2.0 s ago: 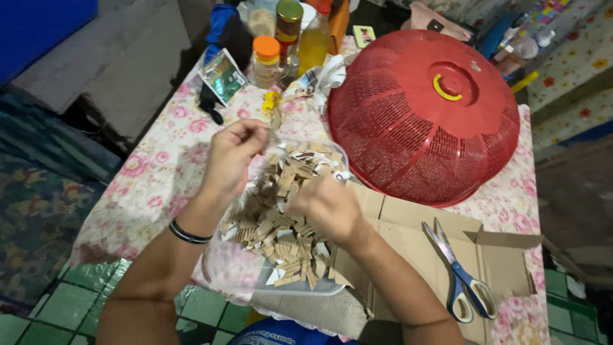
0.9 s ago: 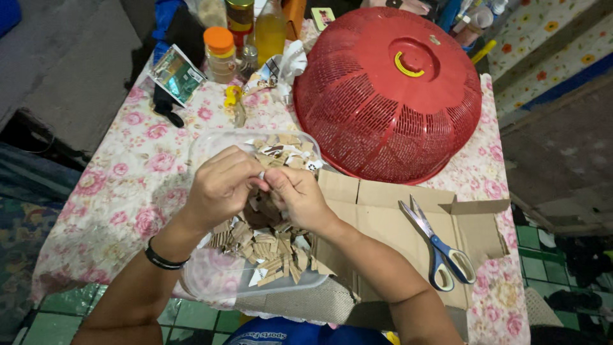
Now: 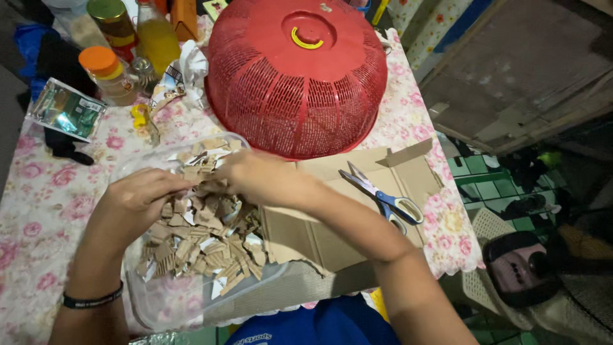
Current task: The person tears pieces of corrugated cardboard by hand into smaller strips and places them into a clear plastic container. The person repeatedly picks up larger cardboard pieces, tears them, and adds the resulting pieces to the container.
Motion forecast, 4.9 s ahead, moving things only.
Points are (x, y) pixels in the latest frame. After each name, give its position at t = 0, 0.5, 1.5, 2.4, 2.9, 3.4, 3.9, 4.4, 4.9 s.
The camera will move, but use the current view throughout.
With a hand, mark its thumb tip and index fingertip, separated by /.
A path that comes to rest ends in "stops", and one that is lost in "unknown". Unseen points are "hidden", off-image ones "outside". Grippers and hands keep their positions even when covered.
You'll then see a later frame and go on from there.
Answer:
blue-handled scissors: (382, 197) (382, 197) (430, 168) stops
large flattened cardboard sheet: (330, 225) (338, 206) (361, 223) (343, 225) (343, 233) (343, 231) (341, 238) (343, 242) (335, 232)
cardboard flap with white barcode label: (417, 171) (412, 176) (418, 170) (402, 189) (416, 208) (428, 230) (433, 259) (444, 287) (524, 312)
left hand: (179, 193)/(190, 180) (216, 206)/(238, 196) (365, 222)/(374, 168) (365, 223)/(379, 173) (361, 217)/(378, 173) (360, 219)/(380, 174) (357, 227)/(380, 176) (355, 227)/(377, 173) (364, 228)/(385, 166)
right hand: (232, 190)/(220, 180) (394, 167)/(394, 146) (428, 155)/(430, 145) (409, 204)/(407, 198) (420, 228)/(413, 220) (431, 251)/(433, 252) (456, 291)/(452, 288) (496, 338)/(493, 328) outside

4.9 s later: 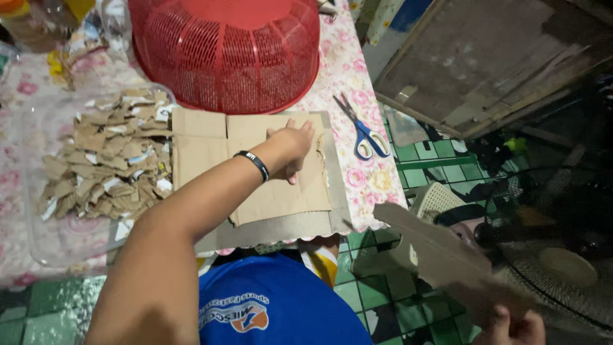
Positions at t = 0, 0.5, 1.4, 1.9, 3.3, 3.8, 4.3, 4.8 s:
large flattened cardboard sheet: (263, 192) (235, 174) stops
cardboard flap with white barcode label: (445, 259) (302, 122) outside (46, 130) (124, 169) stops
torn brown cardboard piece: hidden hidden hidden outside (43, 150) (26, 146) (33, 173) (15, 166)
left hand: (296, 189)/(315, 125) (267, 176)/(275, 133) (22, 102)/(31, 97) outside (42, 139)/(54, 146) (14, 159)/(7, 143) (20, 160)/(29, 160) (11, 172)/(2, 155)
right hand: (499, 303)/(504, 304) (345, 165)/(350, 143) (73, 114)/(62, 101) (151, 129)/(127, 132) (57, 153)/(48, 152) (73, 169)/(22, 125) (28, 177)/(36, 175) (38, 178)/(9, 143)

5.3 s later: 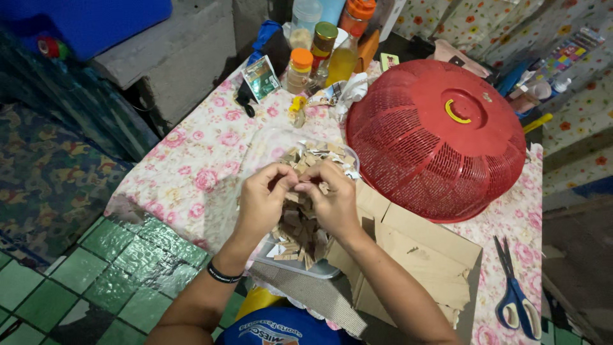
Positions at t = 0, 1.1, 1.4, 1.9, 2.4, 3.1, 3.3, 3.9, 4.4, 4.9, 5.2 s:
cardboard flap with white barcode label: (428, 270) (428, 270) (420, 269) (439, 266) (394, 235) (407, 263) (408, 269) (416, 266) stops
torn brown cardboard piece: hidden hidden hidden hidden hidden (246, 153) (273, 177) (304, 198) (313, 202) (303, 193) (256, 160)
left hand: (291, 178)/(292, 180) (293, 189)/(293, 173) (330, 210)/(333, 196) (374, 247)/(371, 210) (350, 180)/(341, 182) (231, 107)/(233, 115) (264, 142)/(266, 146) (302, 181)/(300, 180) (312, 199)/(308, 193) (300, 179)/(301, 179) (252, 145)/(255, 146)
right hand: (300, 184)/(305, 179) (360, 205)/(357, 177) (377, 262)/(377, 217) (372, 231)/(375, 225) (351, 218)/(361, 218) (389, 236)/(383, 232) (403, 237)/(411, 234) (384, 206)/(398, 191) (315, 202)/(316, 194) (310, 200)/(309, 202) (311, 199)/(312, 198)

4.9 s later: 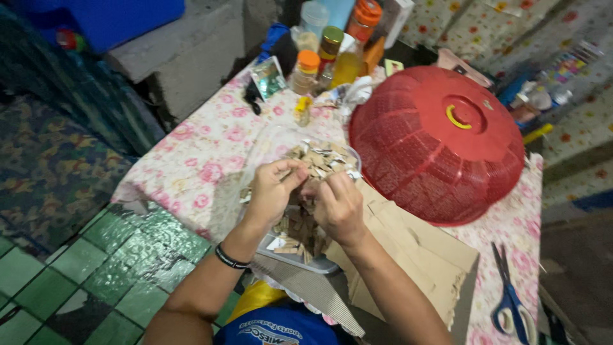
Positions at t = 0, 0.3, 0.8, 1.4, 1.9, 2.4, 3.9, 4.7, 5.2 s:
torn brown cardboard piece: (308, 184) (266, 151) (306, 176) (309, 176) (306, 161) (317, 168) (300, 170) (321, 185) (314, 181)
left hand: (306, 172)/(307, 172) (262, 137)/(266, 138) (304, 179)/(299, 175) (304, 159)/(307, 166) (288, 148)/(292, 145) (312, 165)/(313, 153) (295, 163)/(297, 152) (315, 184)/(313, 177) (300, 172)/(301, 176)
right hand: (315, 190)/(314, 191) (317, 189)/(317, 188) (304, 183)/(311, 179) (328, 182)/(320, 180) (326, 175)/(325, 158) (318, 167)/(322, 160) (323, 178)/(314, 166) (327, 182)/(329, 186) (344, 174)/(346, 176)

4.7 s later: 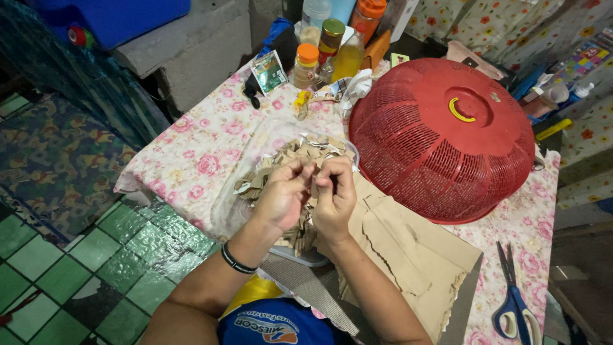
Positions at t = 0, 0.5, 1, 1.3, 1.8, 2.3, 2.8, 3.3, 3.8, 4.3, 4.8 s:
cardboard flap with white barcode label: (402, 247) (402, 247) (402, 247) (402, 247) (407, 247) (381, 240) (324, 238) (327, 229) (393, 257) (426, 266) (420, 262)
long brown cardboard strip: hidden hidden hidden hidden hidden hidden hidden hidden (296, 179) (276, 163) (320, 179)
left hand: (309, 176)/(307, 168) (294, 164)/(295, 167) (293, 174)/(291, 169) (305, 186)/(306, 177) (344, 211)/(347, 201) (366, 219)/(362, 204) (346, 185)/(347, 187) (316, 160)/(317, 177) (260, 117)/(271, 128) (235, 114)/(237, 126) (300, 155)/(292, 142)
right hand: (319, 173)/(321, 178) (336, 165)/(339, 168) (316, 175)/(313, 167) (383, 183)/(389, 161) (387, 235)/(392, 204) (389, 201)/(395, 185) (353, 198)/(363, 200) (329, 235)/(342, 224) (409, 264)/(411, 273) (443, 250)/(451, 241) (344, 207)/(354, 202)

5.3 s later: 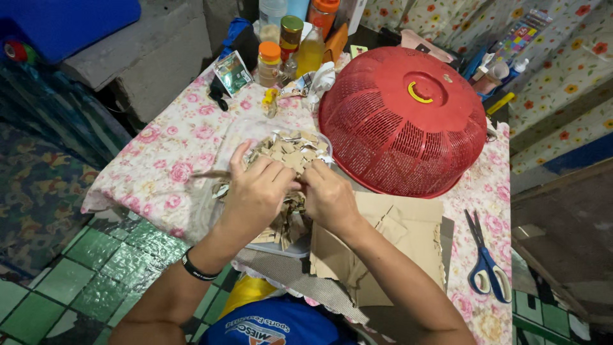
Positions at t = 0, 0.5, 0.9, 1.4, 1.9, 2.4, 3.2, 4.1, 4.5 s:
long brown cardboard strip: (292, 177) (284, 177) (269, 180) (278, 177) (245, 157) (275, 173) (280, 177) (279, 166) (280, 172)
left hand: (296, 184)/(289, 179) (271, 156)/(277, 159) (278, 167)/(269, 162) (274, 178)/(273, 175) (242, 141)/(247, 141) (281, 177)/(274, 168) (279, 165)/(280, 165) (270, 168)/(272, 159) (277, 163)/(280, 168)
right hand: (305, 182)/(305, 180) (307, 186)/(300, 188) (288, 193)/(293, 166) (291, 180)/(285, 174) (299, 178)/(300, 188) (277, 176)/(282, 166) (299, 181)/(294, 178) (281, 174)/(287, 165) (297, 175)/(290, 171)

